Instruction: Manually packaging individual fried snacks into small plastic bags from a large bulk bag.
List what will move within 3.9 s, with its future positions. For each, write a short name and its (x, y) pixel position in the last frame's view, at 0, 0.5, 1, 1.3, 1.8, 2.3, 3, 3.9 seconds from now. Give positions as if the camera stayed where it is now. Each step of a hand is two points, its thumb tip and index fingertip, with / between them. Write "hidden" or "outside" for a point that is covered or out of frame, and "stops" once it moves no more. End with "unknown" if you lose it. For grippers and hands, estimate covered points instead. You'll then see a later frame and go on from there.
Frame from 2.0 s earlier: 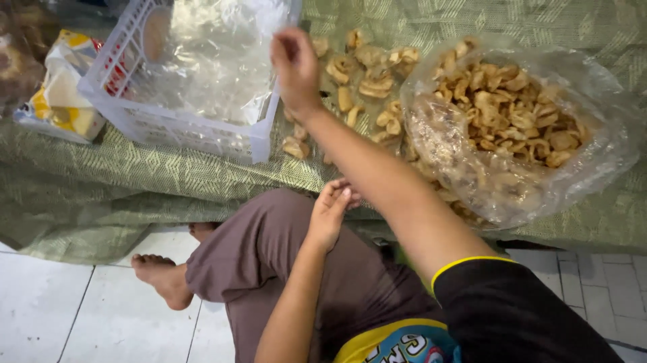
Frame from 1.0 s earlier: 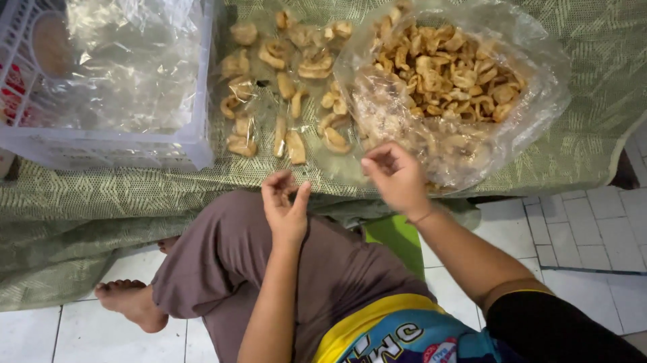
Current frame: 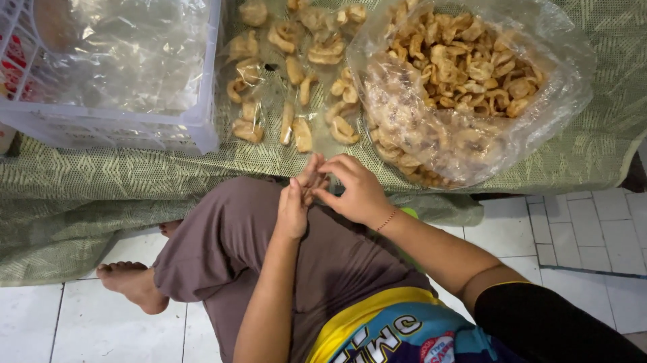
small clear plastic bag: (321, 161) (319, 157) (310, 150) (299, 150) (308, 165) (300, 150) (315, 180) (342, 192)
left hand: (290, 176)/(314, 156) (321, 180)/(316, 157) (315, 173)/(311, 179) (314, 177)/(311, 179) (322, 183)/(318, 186) (331, 184)/(324, 187) (286, 171)/(288, 166) (330, 184)/(333, 182)
right hand: (317, 190)/(319, 172) (323, 179)/(324, 179) (333, 183)/(324, 178) (320, 210)/(318, 171) (314, 209)/(310, 176) (313, 212)/(317, 161) (353, 189)/(328, 163) (363, 211)/(356, 211)

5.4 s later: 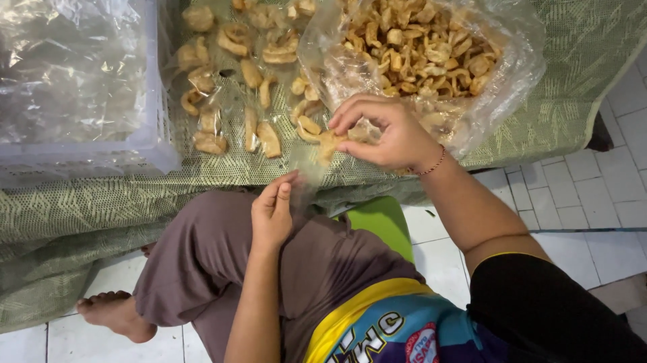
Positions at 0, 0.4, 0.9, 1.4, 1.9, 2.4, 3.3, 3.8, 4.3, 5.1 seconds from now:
small clear plastic bag: (306, 173) (308, 178) (311, 178) (310, 177) (309, 176) (305, 177) (313, 184) stops
small fried snack piece: (328, 146) (301, 193) (303, 193) (302, 192) (302, 192) (300, 191) (306, 200) (303, 197) (304, 196) (303, 208)
curved fried snack piece: hidden hidden hidden hidden (374, 84) (337, 127) (316, 181) (311, 172) (312, 163) (303, 181)
right hand: (337, 147)/(336, 136) (375, 114)/(363, 65) (401, 114)/(396, 107) (392, 127)/(381, 58) (381, 97)/(360, 70) (352, 121)/(355, 102) (325, 173)/(318, 157) (318, 182)/(317, 166) (330, 167)/(327, 162) (323, 169)/(318, 165)

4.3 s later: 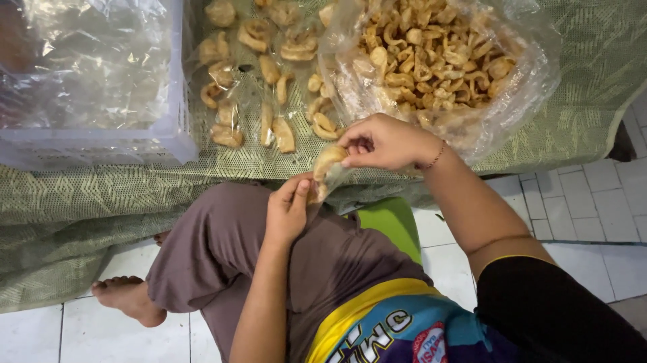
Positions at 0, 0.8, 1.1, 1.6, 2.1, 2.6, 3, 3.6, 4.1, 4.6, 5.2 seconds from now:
small clear plastic bag: (326, 178) (323, 179) (321, 178) (319, 182) (317, 170) (289, 18) (291, 8) outside stops
curved fried snack piece: (328, 159) (316, 177) (312, 176) (308, 176) (310, 171) (288, 10) (291, 5) outside stops
left hand: (304, 180)/(315, 175) (303, 182)/(310, 173) (316, 189)/(303, 163) (308, 188)/(303, 166) (317, 194)/(301, 163) (294, 185)/(285, 157) (299, 185)/(293, 159) (297, 183)/(295, 165) (292, 179)/(295, 162) (297, 183)/(296, 168) (299, 183)/(298, 169)
right hand: (345, 164)/(342, 159) (337, 166)/(332, 162) (337, 171)/(331, 163) (335, 186)/(328, 168) (331, 154)/(337, 150) (318, 20)/(320, 13) outside (84, 20)/(87, 36) (227, 30)/(224, 26) (112, 38)/(129, 38) (120, 64)/(100, 71)

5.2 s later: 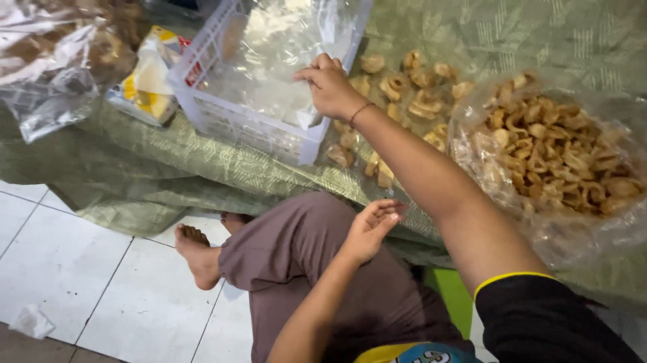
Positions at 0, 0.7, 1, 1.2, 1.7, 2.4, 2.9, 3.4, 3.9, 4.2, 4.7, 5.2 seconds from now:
small clear plastic bag: hidden (298, 83) (351, 115) (372, 150) (380, 169) (386, 174) (379, 155) (384, 157) (382, 156) (381, 155) (390, 159) (405, 155)
left hand: (394, 216)/(396, 204) (393, 215)/(397, 202) (383, 209)/(390, 195) (349, 198)/(354, 168) (361, 167)/(355, 164) (363, 171)/(369, 176) (357, 178)/(360, 161) (379, 196)/(386, 169) (384, 187)/(380, 174) (383, 183)/(381, 173) (392, 188)/(398, 176) (393, 189)/(401, 170)
right hand: (309, 78)/(290, 78) (300, 70)/(298, 60) (353, 85)/(349, 72) (390, 132)/(390, 112) (403, 183)/(416, 162) (409, 174)/(409, 168) (383, 185)/(386, 170) (386, 175)/(387, 172) (391, 174)/(386, 176) (387, 179)/(385, 174) (389, 185)/(397, 177) (393, 182)/(397, 177)

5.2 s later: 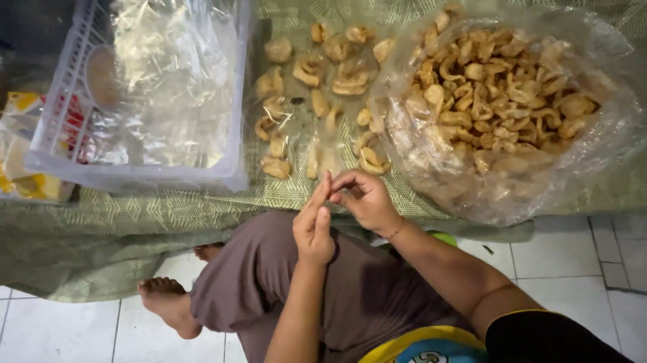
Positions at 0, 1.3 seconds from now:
small clear plastic bag: (329, 161) (353, 195)
left hand: (324, 206)/(329, 180) (349, 224)/(345, 225)
right hand: (326, 194)/(330, 185) (365, 220)/(350, 212)

